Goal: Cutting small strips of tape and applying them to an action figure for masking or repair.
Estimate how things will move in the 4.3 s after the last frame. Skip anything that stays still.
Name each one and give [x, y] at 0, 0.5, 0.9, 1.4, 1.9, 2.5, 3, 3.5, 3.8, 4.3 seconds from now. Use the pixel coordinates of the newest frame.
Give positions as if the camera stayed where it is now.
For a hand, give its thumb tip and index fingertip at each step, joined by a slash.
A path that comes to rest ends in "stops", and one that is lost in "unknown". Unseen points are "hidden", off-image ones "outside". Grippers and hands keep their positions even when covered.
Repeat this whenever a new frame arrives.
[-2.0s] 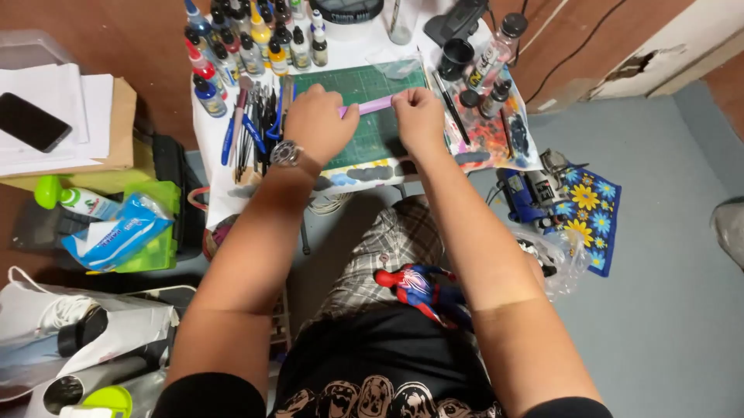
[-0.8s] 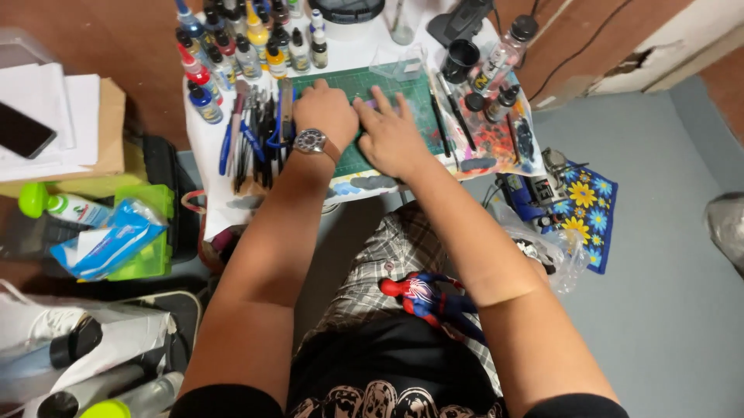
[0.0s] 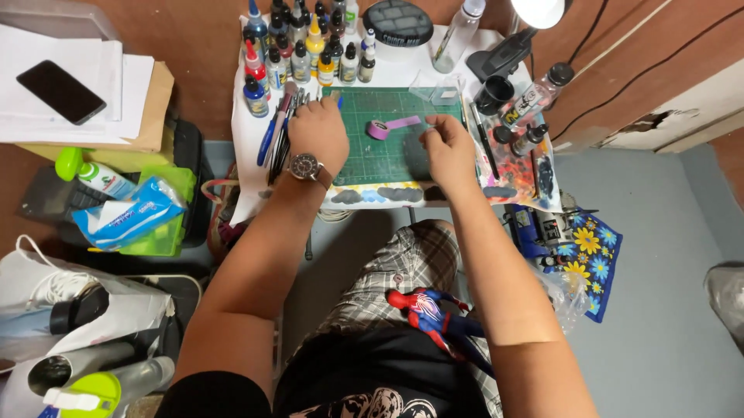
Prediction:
purple masking tape roll: [378, 129] [378, 129] [378, 129] [378, 129] [384, 128] [384, 124] [380, 121] [364, 104] [348, 110] hidden
blue utility knife: [338, 102] [418, 113] [411, 160] [438, 160] [418, 147] [414, 151] [442, 127] [443, 131] [513, 178] [686, 304]
left hand: [329, 114]/[326, 115] [406, 153]/[408, 117] [423, 155]/[438, 150] [430, 150]/[449, 146] [389, 134]/[376, 128] [375, 132]/[375, 127] [376, 126]/[370, 125] [343, 110]/[353, 105] [330, 116]/[335, 107] [408, 165]/[415, 156]
right hand: [431, 132]/[425, 123] [414, 139]/[400, 136] [429, 191]/[424, 164] [449, 184]/[441, 183] [418, 164]/[421, 141] [417, 170]/[417, 149] [447, 145]/[449, 126] [453, 146]/[453, 128] [527, 173]/[511, 191] [711, 297]/[693, 302]

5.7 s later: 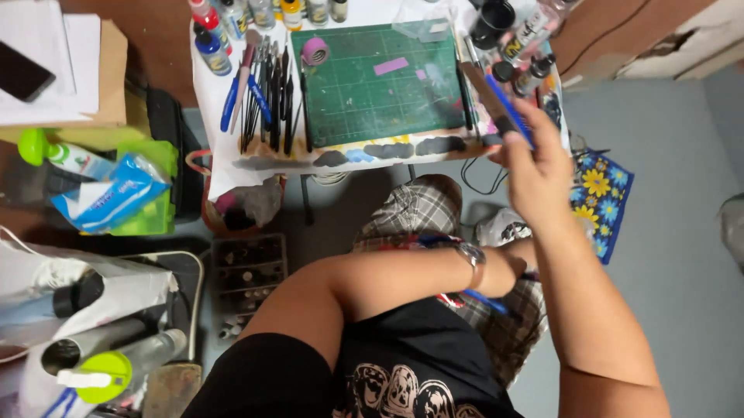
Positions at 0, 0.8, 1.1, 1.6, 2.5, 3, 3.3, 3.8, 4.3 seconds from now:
blue utility knife: [502, 107] [400, 85] [398, 86] [397, 83] [405, 97] [419, 92] [418, 92] [418, 92] [413, 89]
Spider-Man action figure: [463, 290] [470, 292] [439, 269] stops
left hand: [520, 275]/[512, 278] [442, 240]/[434, 243] [376, 144]/[382, 152] [391, 126]/[373, 109] [392, 126]/[374, 102] [373, 89]/[367, 79] stops
right hand: [514, 137]/[519, 105] [406, 106]/[407, 80] [406, 107]/[405, 79] [404, 104]/[404, 78] [411, 115]/[410, 89] [432, 100]/[424, 89] [432, 100]/[424, 90] [434, 99]/[426, 90] [435, 94]/[425, 86]

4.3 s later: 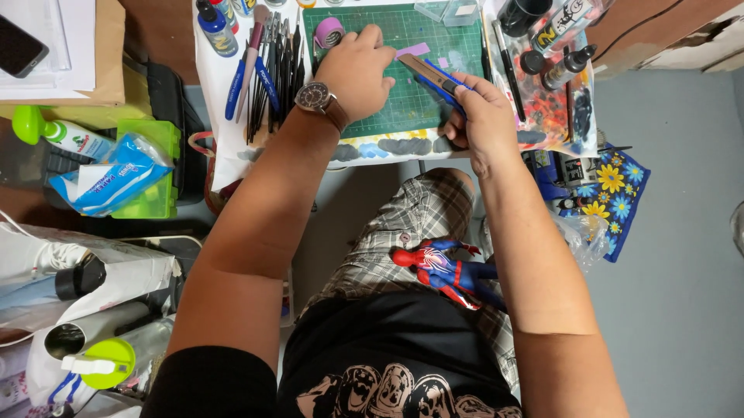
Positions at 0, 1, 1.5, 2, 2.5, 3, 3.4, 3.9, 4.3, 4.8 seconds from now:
blue utility knife: [436, 81] [439, 81] [446, 78] [437, 81] [435, 80] [447, 76] [453, 76] stops
left hand: [391, 80]/[389, 61] [398, 56]/[386, 62] [370, 56]/[380, 64] [380, 53]/[388, 59] [386, 55]/[389, 58] [387, 51]/[381, 63] [390, 52]/[383, 65] [380, 60]/[386, 52] [398, 54]/[386, 64] [390, 44]/[385, 55]
right hand: [460, 88]/[449, 79] [460, 87]/[449, 78] [468, 88]/[457, 75] [460, 91]/[447, 81] [460, 88]/[447, 79] [471, 88]/[461, 75] stops

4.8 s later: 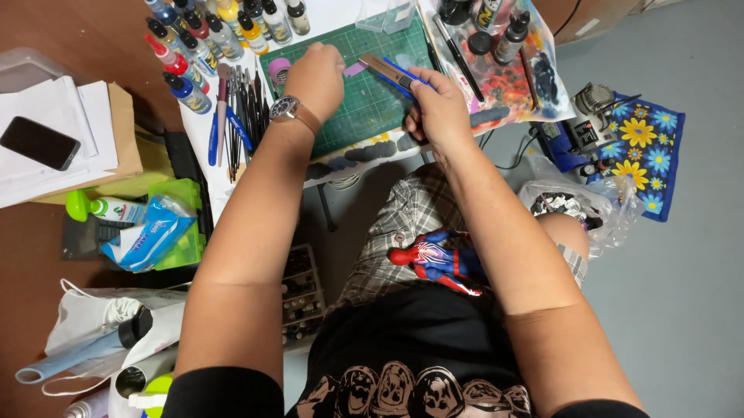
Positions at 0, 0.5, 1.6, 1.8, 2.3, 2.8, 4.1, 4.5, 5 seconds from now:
blue utility knife: [396, 78] [393, 79] [571, 49] [617, 62] [653, 82] [435, 91] [358, 87] [365, 96] [361, 82]
left hand: [339, 64]/[338, 74] [334, 70]/[340, 73] [448, 91]/[443, 98] [482, 94]/[482, 98] [485, 95]/[494, 105] [355, 107]/[345, 98] [353, 105]/[343, 87] stops
right hand: [415, 84]/[404, 73] [412, 86]/[403, 74] [585, 59]/[589, 30] [635, 80]/[638, 48] [663, 110]/[670, 81] [451, 116]/[451, 89] [371, 107]/[364, 83] [377, 113]/[372, 88] [374, 100]/[369, 77]

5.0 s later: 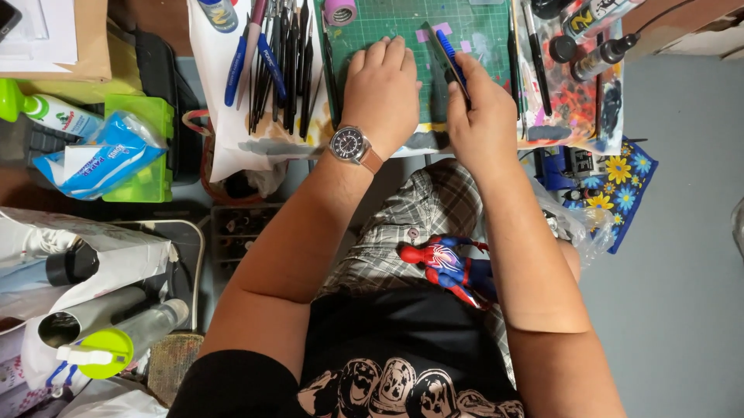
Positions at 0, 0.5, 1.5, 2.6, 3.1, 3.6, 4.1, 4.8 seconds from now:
blue utility knife: [448, 59] [448, 70] [449, 61] [453, 63] [458, 61] [456, 66] [461, 60] [478, 67]
right hand: [456, 86]/[458, 55] [454, 96]/[455, 64] [457, 89]/[457, 59] [461, 89]/[461, 59] [465, 84]/[465, 54] [464, 91]/[464, 59] [468, 82]/[468, 52] [487, 93]/[488, 66]

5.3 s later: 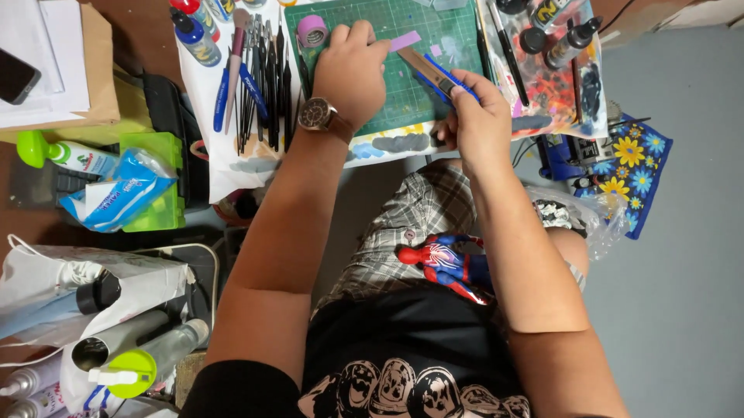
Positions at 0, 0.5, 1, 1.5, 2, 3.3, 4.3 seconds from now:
blue utility knife: [436, 77] [432, 78] [432, 78] [431, 74] [433, 75] [616, 175] [678, 364]
Spider-Man action figure: [459, 264] [459, 264] [459, 264] [459, 264] [459, 264] [459, 264] [529, 303]
left hand: [372, 61]/[386, 48] [373, 64]/[385, 54] [372, 65]/[383, 55] [374, 64]/[385, 53] [376, 65]/[382, 56] [488, 178]/[500, 174] [556, 305]/[543, 299]
right hand: [457, 89]/[448, 74] [452, 88]/[443, 76] [452, 86]/[442, 75] [453, 84]/[443, 72] [454, 86]/[444, 73] [651, 209]/[640, 174] [723, 404]/[688, 361]

